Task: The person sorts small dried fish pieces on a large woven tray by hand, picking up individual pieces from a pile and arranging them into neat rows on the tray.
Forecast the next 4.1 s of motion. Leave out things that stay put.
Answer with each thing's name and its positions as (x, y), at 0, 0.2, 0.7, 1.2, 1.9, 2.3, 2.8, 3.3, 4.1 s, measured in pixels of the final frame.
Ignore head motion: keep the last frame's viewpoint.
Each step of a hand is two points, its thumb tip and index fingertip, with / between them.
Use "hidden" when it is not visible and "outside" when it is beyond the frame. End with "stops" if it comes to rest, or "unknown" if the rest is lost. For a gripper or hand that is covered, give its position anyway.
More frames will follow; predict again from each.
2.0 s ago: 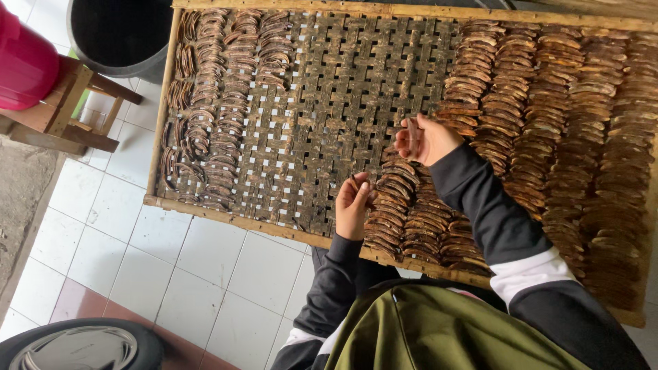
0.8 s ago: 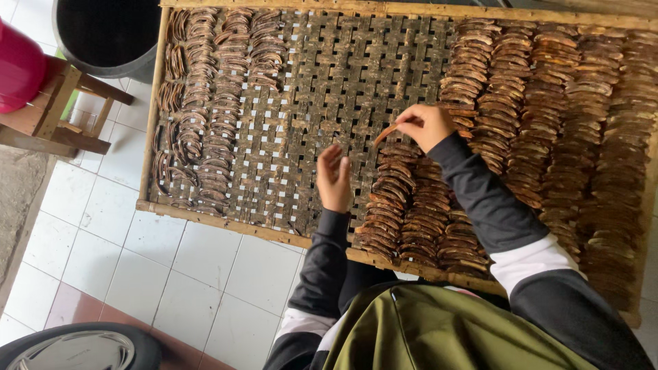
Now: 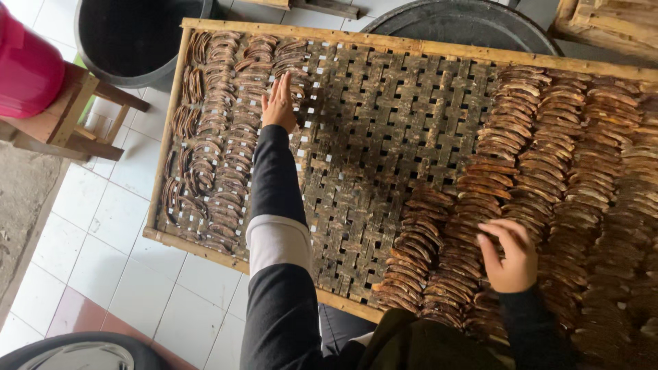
small bunch of dried fish pieces: (284, 109) (285, 104) (288, 94) (291, 108) (292, 135) (391, 242) (374, 272) (384, 278) (385, 278)
left hand: (283, 110)/(287, 72) (283, 105)/(281, 66) (276, 103)/(281, 74) (277, 119)/(279, 99) (293, 138)/(282, 123) (389, 234)/(388, 228) (377, 259)/(379, 251) (383, 260)/(386, 253) (386, 261)/(390, 249)
right hand: (479, 234)/(482, 224) (492, 229)/(496, 221) (482, 224)/(486, 216) (478, 231)/(481, 221) (465, 238)/(467, 227) (416, 243)/(415, 235) (440, 163)/(442, 164) (443, 156)/(443, 157) (436, 179)/(437, 177)

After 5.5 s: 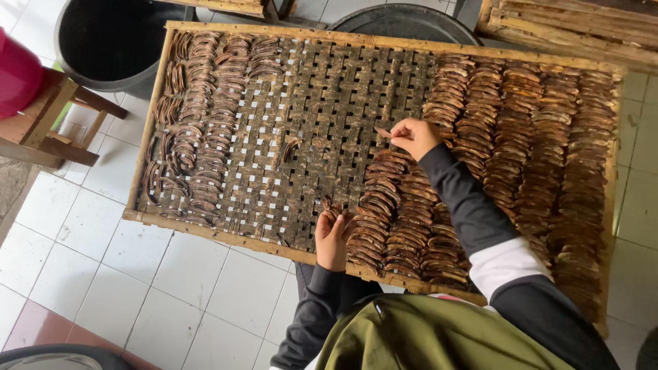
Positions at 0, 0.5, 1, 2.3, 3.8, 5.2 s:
thin curved dried fish piece: (290, 149) (290, 149) (290, 149) (285, 156) (298, 221) (319, 222)
left hand: (339, 216)/(339, 209) (344, 217)/(344, 206) (335, 212)/(337, 205) (289, 169)/(278, 157) (296, 233)/(287, 222) (311, 229)/(308, 220)
right hand: (392, 140)/(394, 136) (390, 150)/(389, 145) (393, 131)/(392, 127) (401, 119)/(400, 117) (401, 140)/(407, 134) (384, 135)/(385, 132)

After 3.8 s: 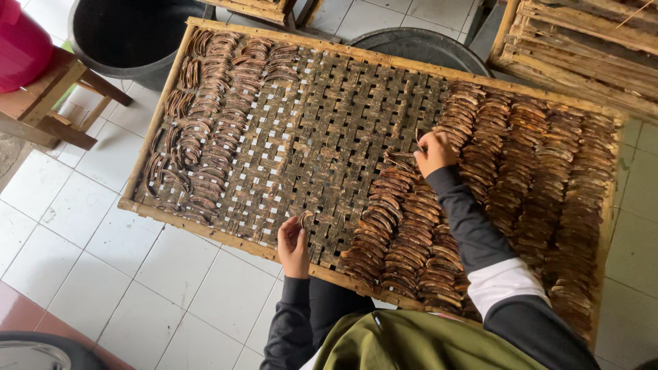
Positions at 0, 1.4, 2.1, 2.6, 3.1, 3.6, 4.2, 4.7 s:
thin curved dried fish piece: (304, 218) (326, 219) stops
left hand: (302, 229)/(295, 218) (319, 227)/(317, 218) stops
right hand: (415, 153)/(421, 147) (398, 146)/(400, 143) (411, 132)/(410, 130) (409, 136)/(409, 133) (398, 154)/(395, 152) (418, 132)/(413, 130) (387, 140)/(398, 142) (404, 152)/(403, 147)

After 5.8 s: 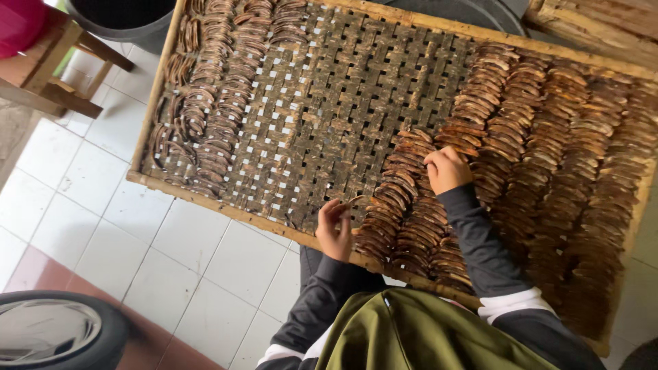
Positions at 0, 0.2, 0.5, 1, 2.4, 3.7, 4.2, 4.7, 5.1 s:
thin curved dried fish piece: (353, 201) (377, 199) (396, 201) (424, 116) (416, 127) stops
bunch of dark dried fish pieces: hidden (292, 27) (292, 27) (292, 27) (294, 37) (287, 158) (316, 201) (313, 201) (306, 201)
left hand: (345, 212)/(337, 201) (373, 207)/(362, 194) (397, 208)/(394, 200) (302, 79)/(298, 65) (286, 39)/(288, 14) (283, 156)/(281, 151) (307, 196)/(306, 184) (305, 198)/(301, 184) (299, 200)/(294, 187)
right hand: (426, 163)/(427, 162) (419, 172)/(417, 165) (404, 192)/(411, 180) (428, 122)/(430, 113) (462, 159)/(465, 150) (459, 173)/(455, 167) (429, 110)/(426, 108) (419, 115)/(419, 106) (423, 113)/(421, 108)

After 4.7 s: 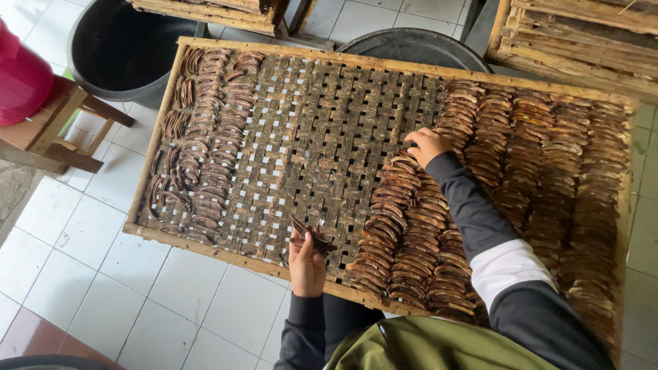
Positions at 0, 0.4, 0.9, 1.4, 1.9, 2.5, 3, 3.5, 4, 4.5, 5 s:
bunch of dark dried fish pieces: (313, 236) (306, 237) (308, 238) (313, 234) (356, 209) (342, 225) (340, 224) (363, 231) (346, 247) (350, 232) (364, 221)
curved brown dried fish piece: hidden hidden hidden hidden hidden hidden hidden (409, 166) (410, 131) (403, 139) (408, 150)
left hand: (305, 235)/(301, 221) (299, 237)/(295, 225) (301, 237)/(297, 225) (306, 236)/(302, 224) (360, 214)/(351, 200) (344, 225)/(339, 214) (340, 223)/(336, 212) (362, 220)/(360, 210) (347, 237)/(342, 225) (355, 236)/(346, 216) (361, 223)/(358, 209)
right hand: (408, 150)/(407, 142) (412, 147)/(409, 144) (429, 151)/(418, 152) (410, 158)/(404, 154) (390, 172)/(389, 160) (408, 131)/(412, 127) (409, 155)/(406, 146) (411, 154)/(413, 155) (410, 132)/(412, 124) (408, 140)/(406, 136) (384, 200)/(380, 194)

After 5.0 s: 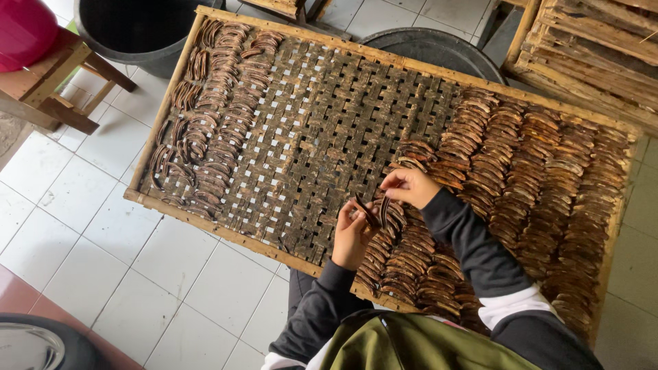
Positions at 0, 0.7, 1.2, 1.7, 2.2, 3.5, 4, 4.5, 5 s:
bunch of dark dried fish pieces: (366, 212) (343, 206) (364, 199) (344, 198) (349, 197) hidden hidden hidden hidden
curved brown dried fish piece: (385, 209) (418, 124) (404, 130) hidden hidden hidden hidden hidden hidden
slender brown dried fish piece: hidden hidden hidden (410, 141) (412, 130) (408, 121) hidden hidden hidden
dark curved dried fish piece: hidden hidden hidden hidden hidden (381, 159) (438, 102) (435, 118) hidden
left hand: (361, 214)/(358, 199) (346, 212)/(339, 200) (364, 204)/(361, 195) (352, 202)/(345, 197) (352, 202)/(348, 196) (372, 172)/(356, 154) (221, 284)/(206, 266) (218, 300)/(186, 291) (203, 211)/(177, 193)
right hand: (387, 194)/(383, 187) (415, 127)/(418, 122) (401, 145)/(405, 137) (403, 151)/(400, 141) (420, 130)/(418, 128) (383, 171)/(379, 169) (442, 109)/(438, 100) (435, 118)/(435, 114) (469, 181)/(474, 174)

